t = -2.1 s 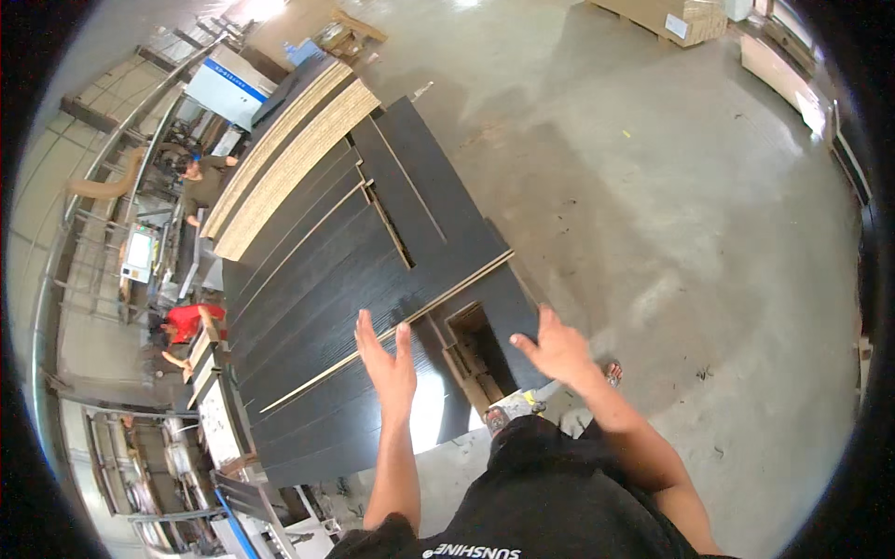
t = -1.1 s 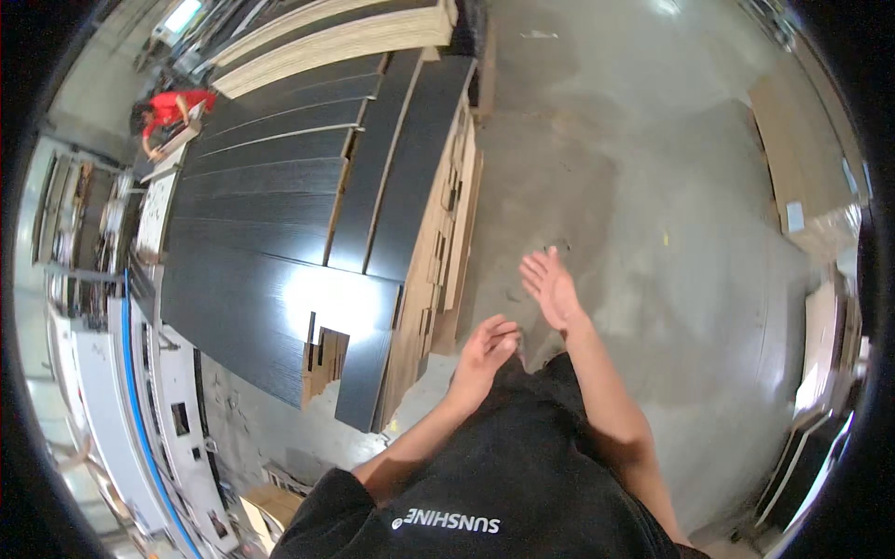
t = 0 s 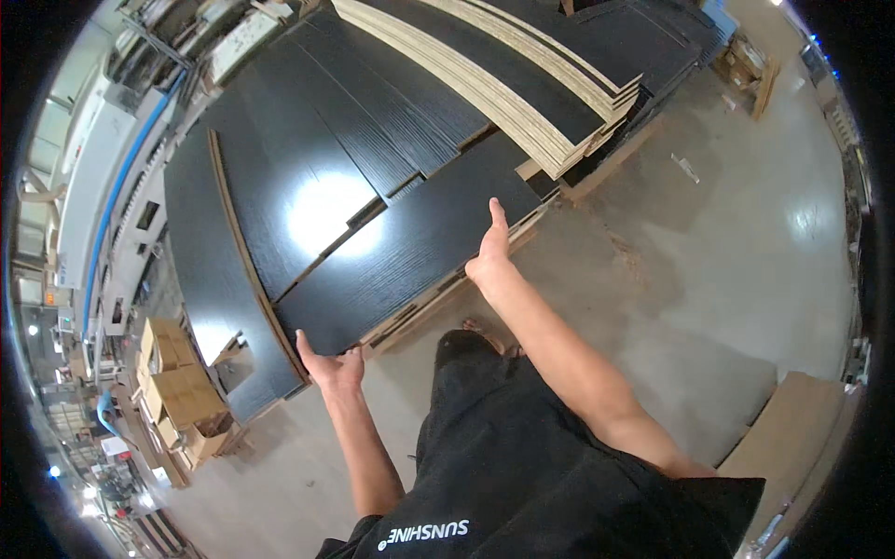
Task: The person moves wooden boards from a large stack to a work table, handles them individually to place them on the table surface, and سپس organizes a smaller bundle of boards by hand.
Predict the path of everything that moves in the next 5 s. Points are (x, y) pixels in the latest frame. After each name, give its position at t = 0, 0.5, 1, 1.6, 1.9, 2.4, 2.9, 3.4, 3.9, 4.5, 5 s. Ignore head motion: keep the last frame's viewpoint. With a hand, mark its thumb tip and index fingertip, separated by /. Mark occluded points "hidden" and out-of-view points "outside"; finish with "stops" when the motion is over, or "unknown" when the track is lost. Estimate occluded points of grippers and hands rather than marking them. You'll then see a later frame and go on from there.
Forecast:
left hand: (298, 331)/(318, 317) (293, 333)/(319, 325) (353, 373)/(372, 355) (426, 352)/(411, 345) (463, 307)/(426, 318) (483, 274)/(446, 293) (487, 271)/(444, 290) (461, 278)/(442, 285) (464, 290)/(452, 277) (453, 290)/(447, 273) (442, 291)/(443, 295)
right hand: (495, 201)/(477, 212) (501, 203)/(483, 211) (521, 214)/(522, 237) (541, 212)/(539, 234) (571, 225)/(570, 229) (582, 226)/(580, 229) (588, 232)/(585, 232) (591, 234)/(588, 234) (590, 233)/(587, 233) (585, 223)/(582, 223) (584, 233)/(581, 231)

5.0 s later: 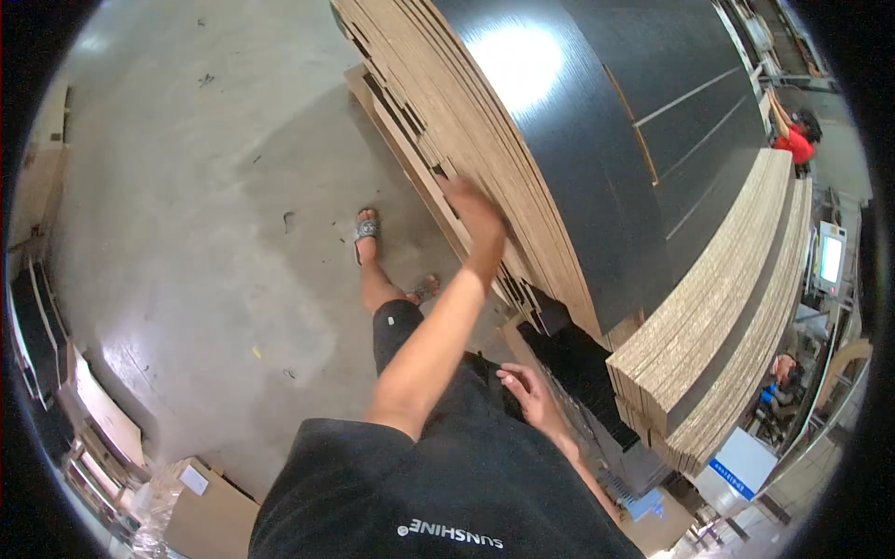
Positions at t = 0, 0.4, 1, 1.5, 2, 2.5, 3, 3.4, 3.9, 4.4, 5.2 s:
left hand: (452, 175)/(438, 173) (446, 176)/(433, 154) (476, 155)/(440, 114) (464, 196)/(413, 132) (466, 108)/(425, 82) (367, 56)/(367, 45) (333, 36)/(345, 35) outside outside outside (331, 21)/(363, 11)
right hand: (511, 375)/(508, 365) (504, 379)/(503, 367) (483, 375)/(486, 360) (482, 380)/(488, 363) (498, 367)/(500, 350) (487, 343)/(487, 328) (452, 285)/(458, 278) (438, 254)/(444, 250) (416, 243)/(425, 236) (407, 236)/(416, 232) (437, 248)/(446, 247)

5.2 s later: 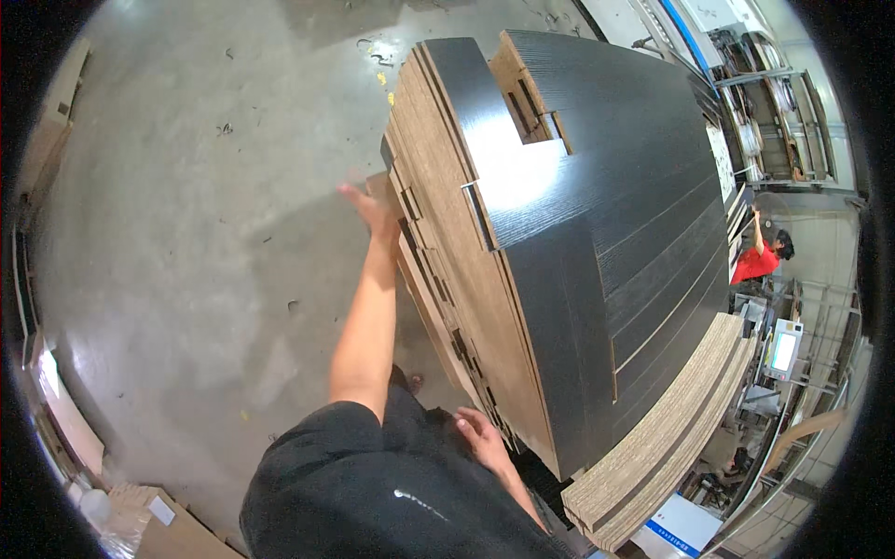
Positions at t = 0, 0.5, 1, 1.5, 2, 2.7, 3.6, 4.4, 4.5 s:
bundle of long black boards: (587, 196) (587, 196) (587, 196) (640, 183) (622, 354) (648, 405) (658, 455) stops
left hand: (366, 173)/(393, 157) (359, 204)/(371, 191) (500, 222)/(470, 138) (487, 214)/(507, 134) (490, 440)/(486, 397) (613, 401)/(594, 376) (681, 411)/(661, 402) (682, 439)/(650, 417) (681, 443)/(650, 417)
right hand: (459, 420)/(459, 408) (436, 426)/(435, 415) (448, 423)/(445, 410) (469, 459)/(468, 445) (502, 467)/(474, 427) (507, 514)/(509, 481) (590, 529)/(579, 509) (642, 504)/(625, 472) (644, 506)/(627, 472)

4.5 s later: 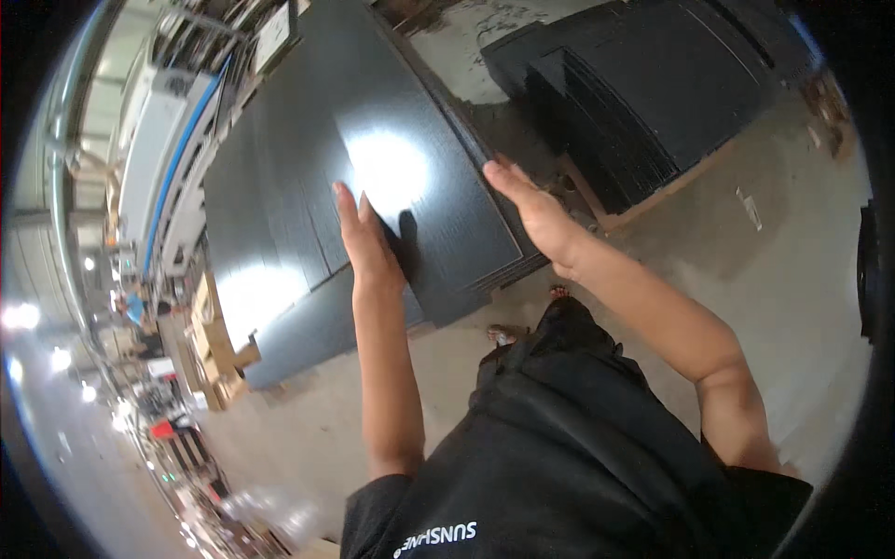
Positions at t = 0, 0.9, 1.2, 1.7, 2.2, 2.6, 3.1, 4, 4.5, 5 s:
bundle of long black boards: (392, 182) (417, 210) (410, 208) (412, 208) (412, 202) (427, 178) (424, 175) (423, 190) (414, 186) (400, 162)
left hand: (335, 190)/(384, 183) (479, 335)/(409, 275) (477, 323)/(417, 290) (461, 313)/(442, 303) (459, 303)/(443, 295) (484, 292)/(425, 280) (480, 291)/(419, 279) (472, 299)/(416, 277) (461, 293)/(409, 275) (493, 297)/(431, 271)
right hand: (493, 161)/(486, 168) (562, 246)/(533, 184) (560, 256)/(527, 192) (558, 259)/(526, 193) unknown

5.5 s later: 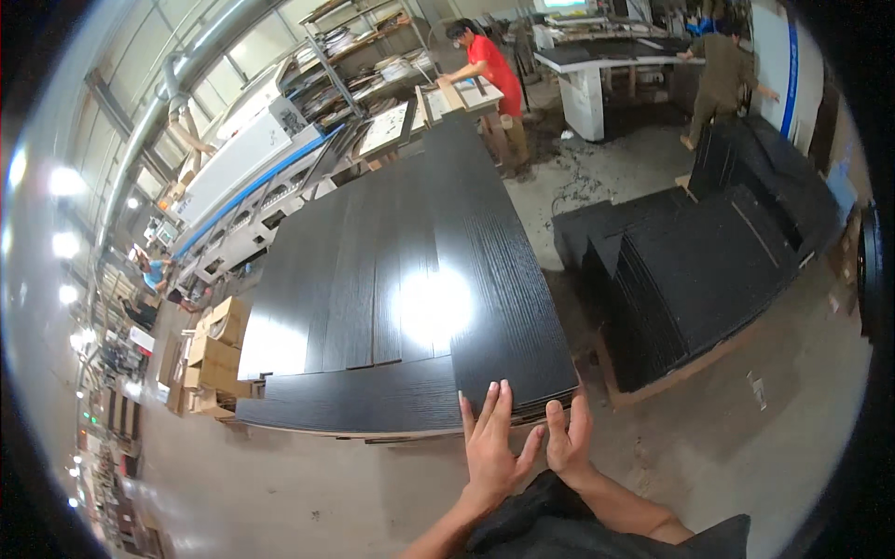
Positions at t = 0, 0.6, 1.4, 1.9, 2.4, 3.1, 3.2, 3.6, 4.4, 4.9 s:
bundle of long black boards: (475, 286) (474, 214) stops
left hand: (538, 426)/(508, 388) (349, 516)/(342, 507) (288, 533)/(294, 536) (252, 512)/(263, 518) (282, 355)/(298, 359) (292, 295)/(308, 294) (285, 295)/(301, 294) (276, 277)/(291, 284) (298, 227)/(302, 228) (300, 234)/(302, 233)
right hand: (556, 405)/(564, 368) (589, 475)/(596, 474) (259, 475)/(261, 467) (222, 431)/(227, 427) (223, 405)/(229, 401) (254, 400)/(271, 408) (261, 411)/(282, 417) (268, 421)/(294, 420) (266, 426)/(298, 423) (262, 416)/(292, 418)

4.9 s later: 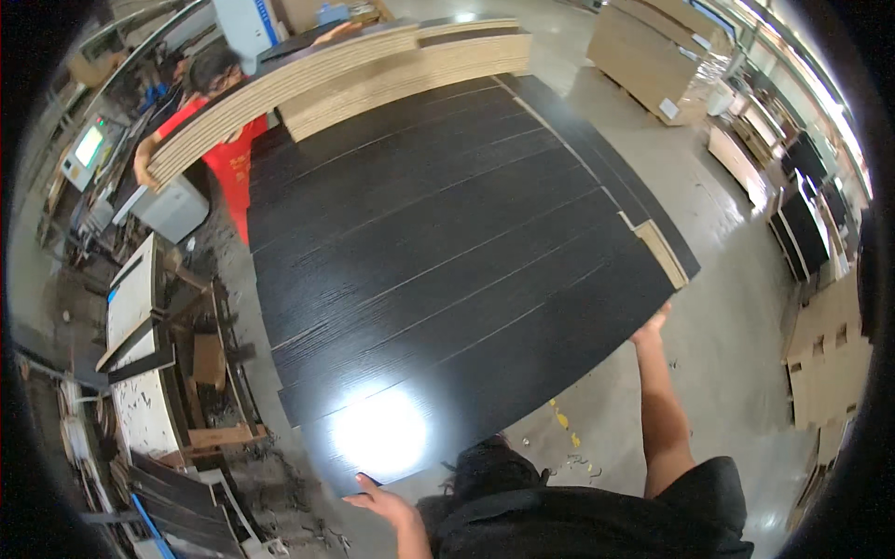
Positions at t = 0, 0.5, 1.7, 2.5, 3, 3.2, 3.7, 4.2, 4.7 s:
narrow black board: hidden hidden (165, 474) (158, 468) (144, 454) (129, 431) (104, 389) (114, 390) (123, 410)
narrow black board: hidden hidden (181, 486) (181, 486) (145, 478) (129, 459) (101, 409) (64, 378) (64, 378)
left hand: (353, 477)/(342, 498) (351, 491)/(336, 473) (200, 509)/(201, 519) (192, 496)/(189, 515) (194, 480)/(183, 496) (193, 466)/(181, 482) (178, 419)/(170, 440) (163, 382)/(171, 407) (169, 406)/(172, 430)
right hand: (672, 301)/(640, 285) (627, 335)/(606, 327) (190, 395)/(186, 384) (184, 463)/(196, 453) (172, 456)/(182, 450) (159, 435)/(166, 430) (129, 394)/(134, 392) (141, 395)/(148, 389) (160, 370)/(149, 355)

